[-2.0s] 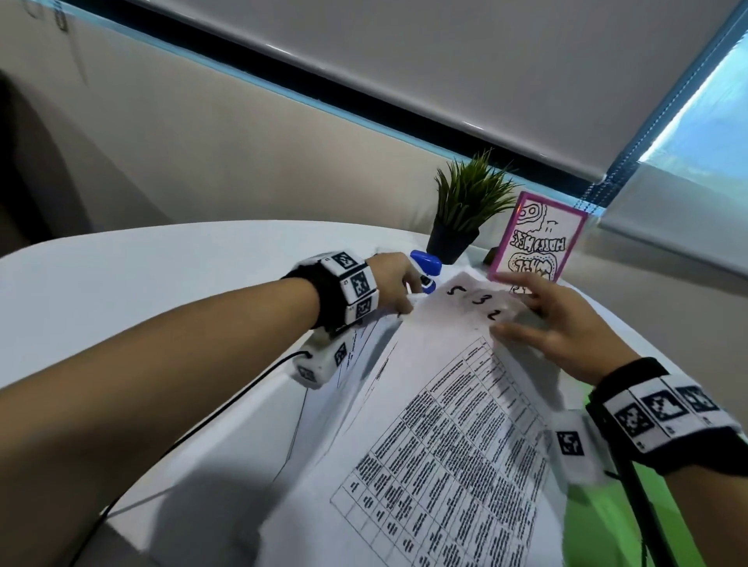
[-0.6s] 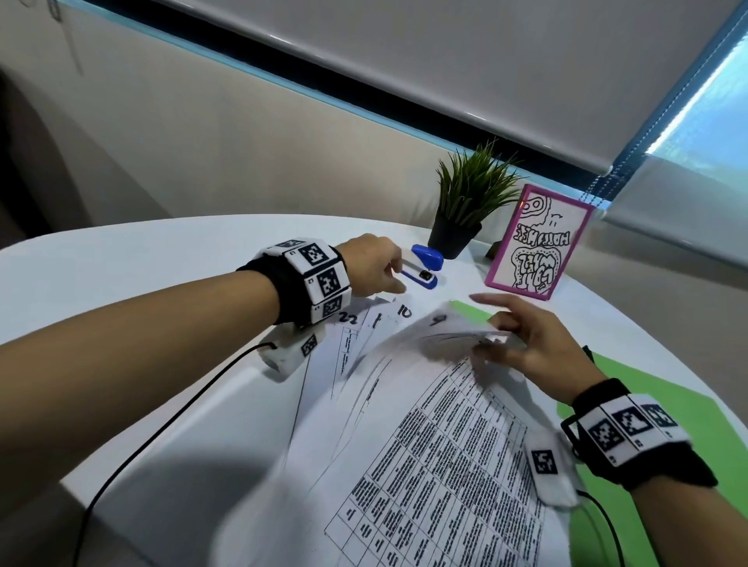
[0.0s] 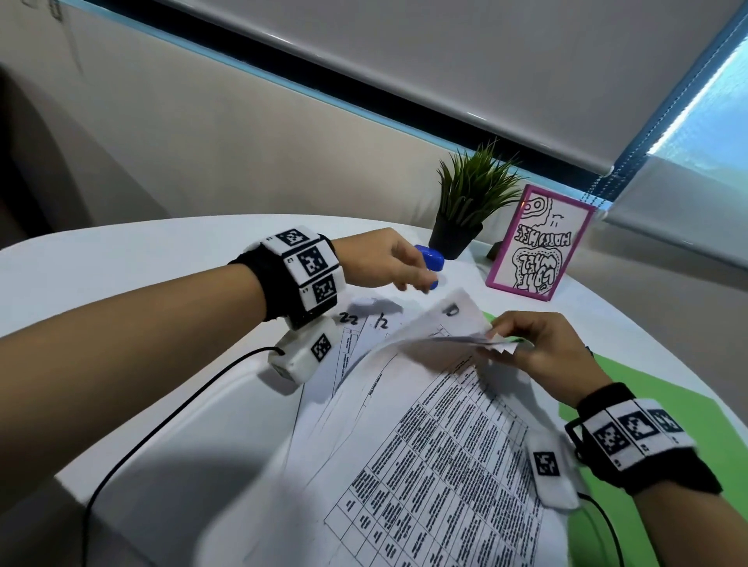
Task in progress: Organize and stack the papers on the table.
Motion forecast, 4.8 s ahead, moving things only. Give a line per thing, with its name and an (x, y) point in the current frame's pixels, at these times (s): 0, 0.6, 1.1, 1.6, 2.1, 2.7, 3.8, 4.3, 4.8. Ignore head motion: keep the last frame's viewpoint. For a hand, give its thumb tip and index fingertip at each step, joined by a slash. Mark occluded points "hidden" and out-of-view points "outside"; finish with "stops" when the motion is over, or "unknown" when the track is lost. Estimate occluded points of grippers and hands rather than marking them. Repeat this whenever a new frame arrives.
stack of numbered printed papers: (421, 444) (421, 443) (422, 439) (422, 435) (414, 433) stops
left hand: (434, 282)/(424, 291) (429, 292)/(427, 291) (338, 309)/(329, 301) (360, 296)/(356, 277) (381, 284)/(362, 272) (372, 264)/(362, 275) (386, 299)/(369, 297) (364, 281)/(360, 280) (364, 300)/(357, 283)
right hand: (483, 356)/(488, 346) (476, 352)/(490, 347) (486, 351)/(469, 348) (467, 342)/(454, 342) (454, 344)/(446, 340) (444, 337)/(431, 317) (464, 347)/(452, 336) (463, 345)/(453, 325) (457, 347)/(456, 340)

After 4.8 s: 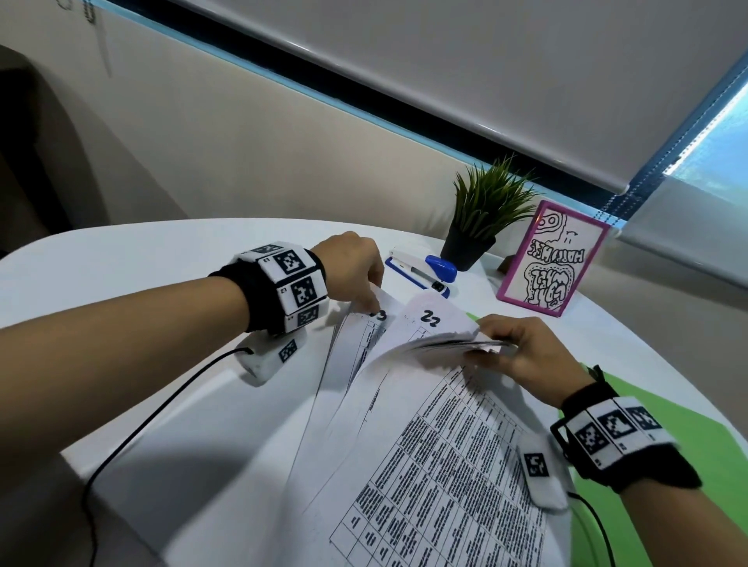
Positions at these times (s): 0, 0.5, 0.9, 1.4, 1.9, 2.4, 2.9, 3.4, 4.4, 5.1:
printed sheet numbered 11: hidden hidden (348, 333) (348, 333) (351, 323) (342, 344) stops
left hand: (378, 309)/(371, 292) (409, 284)/(381, 285) (420, 278)/(408, 285) (389, 282)/(378, 286) (378, 262)/(372, 265) (360, 276)/(379, 297) (371, 284)/(388, 297) (368, 282)/(384, 286) (370, 283)/(385, 286) (367, 285)/(350, 297)
right hand: (469, 360)/(468, 353) (468, 361)/(465, 355) (470, 358)/(468, 323) (472, 358)/(466, 346) (468, 353)/(461, 331) (467, 357)/(464, 333) (449, 366)/(452, 332) (471, 359)/(468, 347) (449, 365)/(455, 343) (460, 364)/(473, 366)

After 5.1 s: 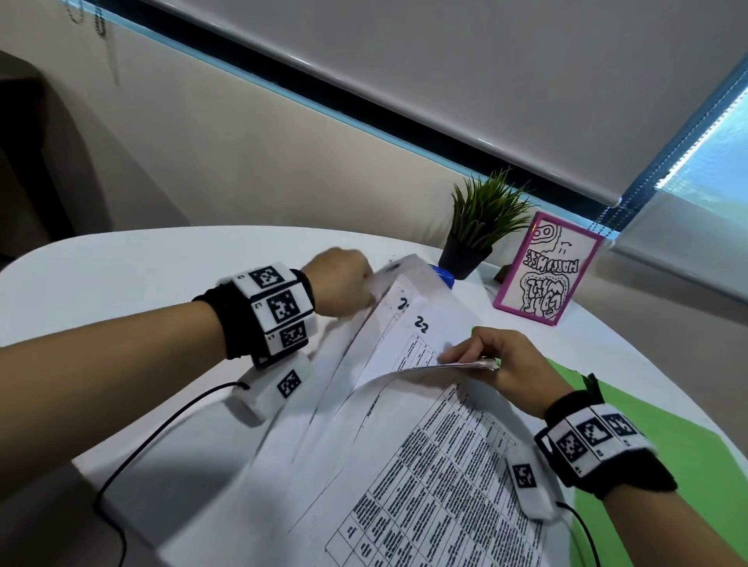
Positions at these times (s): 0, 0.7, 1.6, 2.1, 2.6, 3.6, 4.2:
printed sheet numbered 11: (339, 351) (403, 150) (422, 329) (401, 324) (412, 307) (411, 293) hidden
left hand: (366, 292)/(350, 303) (335, 112)/(329, 116) (377, 363)/(368, 361) (360, 370)/(363, 378) (406, 326)/(396, 328) (425, 330)/(402, 324) (410, 378)/(413, 352)
right hand: (457, 370)/(470, 372) (461, 371)/(473, 370) (482, 358)/(491, 355) (480, 345)/(480, 331) (483, 356)/(495, 355) (471, 357)/(479, 339) (469, 351)/(471, 303)

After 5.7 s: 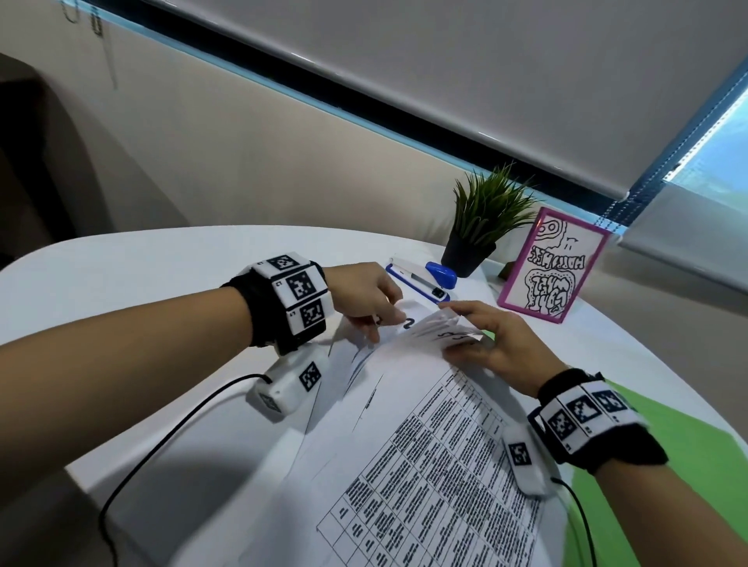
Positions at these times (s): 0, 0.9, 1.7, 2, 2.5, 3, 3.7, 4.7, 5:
left hand: (404, 317)/(384, 317) (405, 288)/(391, 300) (427, 273)/(414, 280) (367, 315)/(359, 307) (366, 309)/(364, 294) (383, 295)/(363, 292) (402, 283)/(374, 297) (363, 293)/(371, 293) (385, 284)/(363, 291)
right hand: (448, 355)/(439, 333) (459, 356)/(459, 313) (464, 360)/(465, 326) (465, 365)/(455, 328) (462, 365)/(471, 363) (463, 360)/(462, 351) (458, 360)/(458, 350) (466, 358)/(460, 338) (468, 358)/(459, 345)

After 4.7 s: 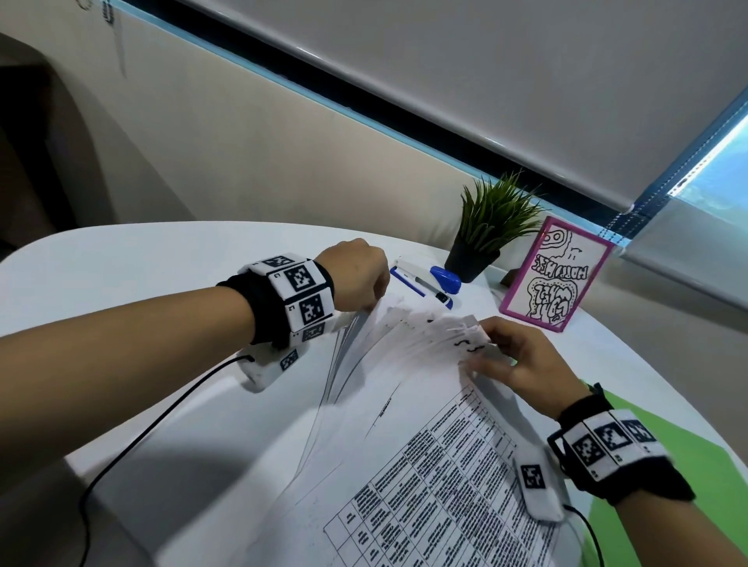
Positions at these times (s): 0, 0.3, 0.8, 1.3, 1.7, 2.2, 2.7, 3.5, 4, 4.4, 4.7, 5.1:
stack of numbered printed papers: (423, 450) (424, 450) (426, 456) (426, 455) (427, 454) (426, 453) (428, 452) (425, 450) (422, 449) (424, 455) (424, 459) (427, 478)
printed sheet numbered 21: hidden hidden (380, 330) (383, 333) (388, 334) (390, 333) (392, 332) (345, 357) (325, 359) (338, 265) (383, 119) (418, 325)
left hand: (369, 295)/(377, 295) (392, 287)/(369, 293) (399, 289)/(403, 297) (409, 291)/(374, 305) (414, 302)/(385, 315) (417, 293)/(388, 306) (428, 274)/(400, 306) (397, 290)/(410, 266) (348, 329)/(326, 327) (316, 181)/(314, 191) (334, 76)/(331, 74) (383, 310)/(371, 312)
right hand: (469, 364)/(464, 344) (472, 365)/(463, 351) (491, 364)/(496, 362) (483, 362)/(483, 355) (482, 364)/(486, 357) (470, 365)/(468, 327) (477, 377)/(474, 348) (467, 377)/(459, 330) (463, 377)/(462, 339) (482, 387)/(486, 386) (490, 389)/(495, 387) (505, 384)/(504, 379)

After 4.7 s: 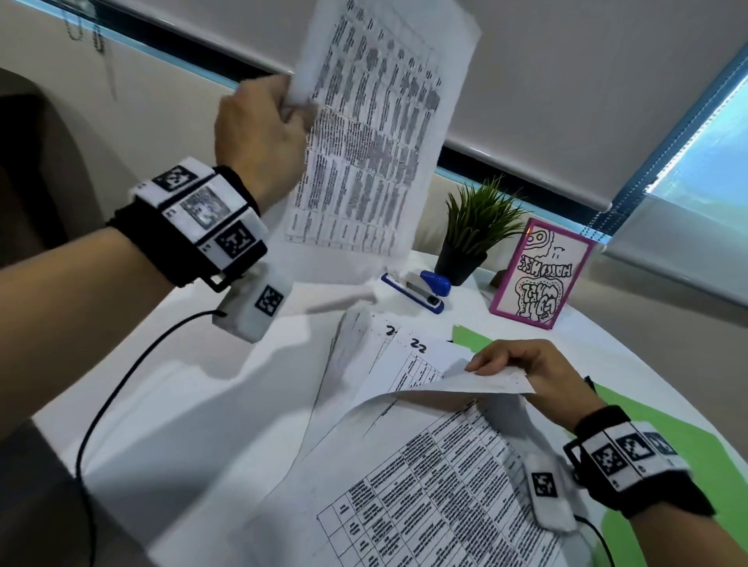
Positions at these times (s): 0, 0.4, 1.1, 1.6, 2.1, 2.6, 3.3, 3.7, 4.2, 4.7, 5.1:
stack of numbered printed papers: (421, 458) (424, 476) (431, 461) (437, 455) (432, 451) (427, 446) (427, 448) (422, 447) (421, 446) (422, 445) (413, 446)
printed sheet numbered 21: (365, 134) (409, 328) (416, 332) hidden hidden hidden hidden hidden hidden hidden hidden
printed sheet numbered 20: (351, 337) (351, 337) (351, 337) (351, 337) (351, 337) (351, 337) (351, 337) (351, 337) (360, 331) (368, 325) (339, 326)
left hand: (316, 97)/(313, 95) (374, 315)/(363, 317) (398, 350)/(397, 343) (392, 330)/(389, 319) (373, 310)/(378, 308) (427, 300)/(436, 291) (374, 314)/(370, 302) (408, 316)/(400, 299) (409, 288)/(384, 305) (347, 355)/(340, 349) (351, 295)/(327, 303)
right hand: (481, 387)/(486, 384) (495, 381)/(493, 376) (470, 355)/(483, 352) (482, 353)/(479, 316) (475, 361)/(486, 358) (472, 361)/(479, 355) (472, 364)/(467, 355) (462, 362)/(464, 358) (468, 365)/(462, 351) (465, 359)/(461, 349) (465, 357)/(460, 352)

